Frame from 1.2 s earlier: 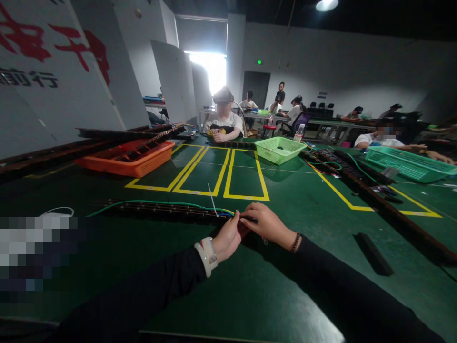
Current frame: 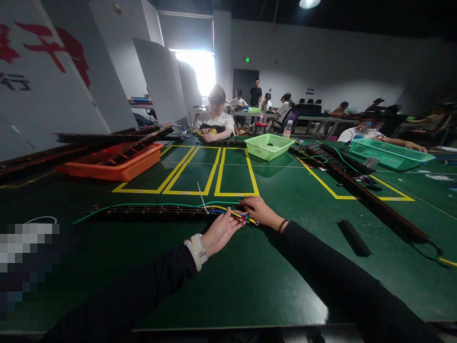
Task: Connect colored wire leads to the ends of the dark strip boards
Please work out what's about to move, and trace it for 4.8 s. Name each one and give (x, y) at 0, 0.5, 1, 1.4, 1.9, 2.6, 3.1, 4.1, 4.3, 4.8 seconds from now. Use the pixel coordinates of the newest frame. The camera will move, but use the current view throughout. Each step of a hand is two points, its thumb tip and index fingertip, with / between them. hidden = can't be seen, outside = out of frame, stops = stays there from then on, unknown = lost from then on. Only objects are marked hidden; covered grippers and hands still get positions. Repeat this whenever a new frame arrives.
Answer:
right hand: (246, 207)/(239, 206) (241, 216)/(236, 212) (241, 208)/(238, 207) (240, 220)/(236, 214) (240, 214)/(236, 212) (241, 218)/(236, 216) (237, 216)/(238, 210) (241, 217)/(236, 214) (243, 213)/(236, 212) (239, 220)/(235, 217)

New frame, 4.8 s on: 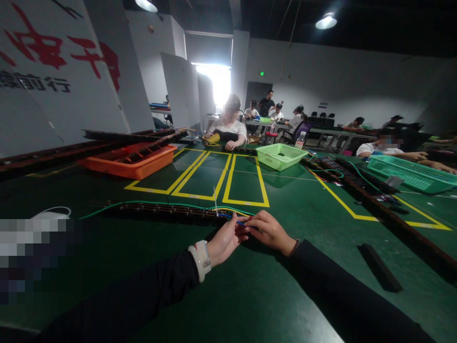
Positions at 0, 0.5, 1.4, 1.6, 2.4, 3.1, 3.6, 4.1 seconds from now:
dark strip board with long green wire and white zip tie: (174, 212) (178, 214) (178, 214) (178, 214) (171, 213) (164, 213) stops
left hand: (238, 213)/(248, 219) (241, 215)/(253, 232) (255, 229)/(258, 244) (255, 229)/(258, 243) (241, 214)/(255, 231) (237, 213)/(241, 220) (239, 216)/(242, 220) (240, 216)/(248, 220)
right hand: (249, 231)/(244, 227) (251, 224)/(246, 221) (248, 218)/(246, 210) (246, 219)/(244, 207) (239, 222)/(243, 222) (240, 226)/(239, 226) (241, 223)/(241, 223) (246, 240)/(248, 236)

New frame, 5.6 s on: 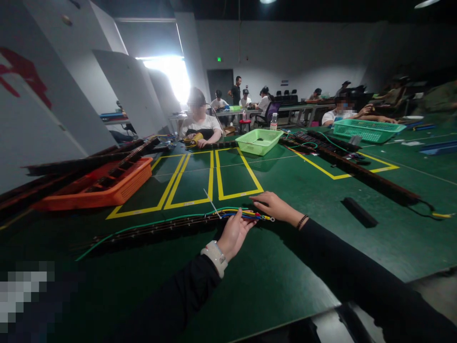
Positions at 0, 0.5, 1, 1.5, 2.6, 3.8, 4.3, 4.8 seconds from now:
left hand: (243, 209)/(248, 210) (242, 208)/(247, 211) (243, 208)/(247, 210) (243, 208)/(250, 209) (244, 209)/(253, 210) (240, 209)/(249, 216) (244, 208)/(257, 216) (262, 218)/(266, 241)
right hand: (254, 205)/(248, 202) (253, 210)/(250, 211) (253, 205)/(248, 204) (256, 212)/(254, 211) (261, 219)/(256, 215) (257, 217)/(253, 214) (256, 213)/(249, 213) (255, 220)/(250, 219)

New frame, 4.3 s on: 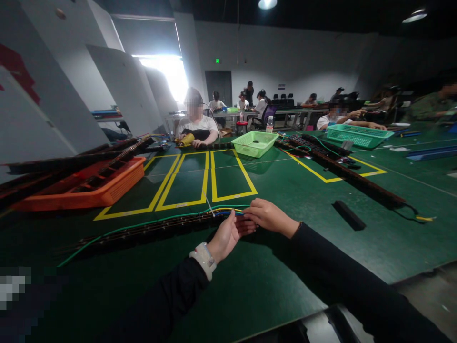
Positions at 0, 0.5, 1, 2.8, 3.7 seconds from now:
dark strip board with long green wire and white zip tie: (157, 229) (160, 228) (160, 229) (248, 147) (245, 147)
left hand: (237, 211)/(249, 219) (253, 221)/(257, 244) (254, 224)/(258, 251) (258, 229)/(258, 249) (206, 184)/(211, 185)
right hand: (248, 216)/(242, 215) (248, 223)/(242, 222) (220, 227)/(216, 204) (246, 142)/(255, 136) (226, 186)/(225, 181)

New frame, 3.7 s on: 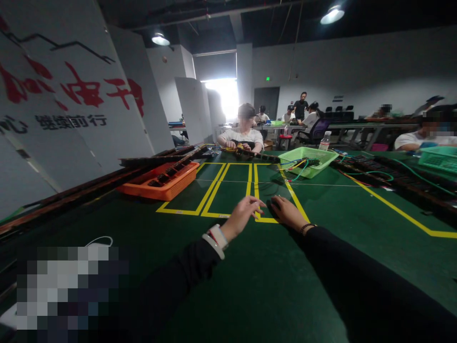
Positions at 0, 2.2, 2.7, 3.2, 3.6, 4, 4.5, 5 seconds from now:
dark strip board with short colored leads: hidden (166, 151) (169, 178) (175, 225) (227, 248) (222, 244) (216, 243) (215, 239)
left hand: (258, 203)/(262, 205) (160, 160)/(145, 154) unknown
right hand: (272, 205)/(270, 200) (271, 205)/(270, 201) (273, 206)/(271, 201) (290, 219)/(283, 196) (315, 256)/(308, 247) (296, 267)/(291, 265) (296, 270)/(293, 266) (302, 260)/(292, 253)

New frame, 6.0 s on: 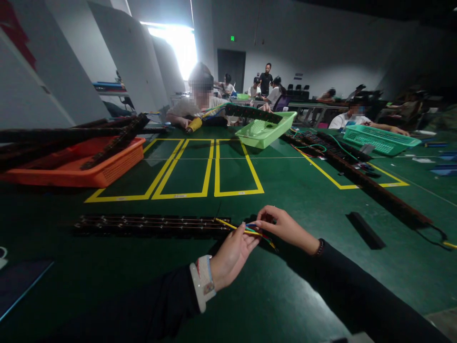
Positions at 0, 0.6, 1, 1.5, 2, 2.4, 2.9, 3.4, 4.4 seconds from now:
left hand: (247, 224)/(255, 219) (249, 224)/(257, 221) (249, 224)/(258, 219) (243, 222)/(254, 219) (246, 224)/(255, 223) (245, 224)/(256, 222) (245, 224)/(257, 223) (245, 224)/(258, 224) (246, 224)/(254, 230)
right hand: (257, 223)/(258, 222) (255, 235)/(251, 230) (255, 237)/(249, 230) (253, 237)/(248, 229) (255, 240)/(246, 231) (257, 239)/(245, 231) (263, 238)/(245, 232) (260, 250)/(251, 251) (259, 222)/(252, 216)

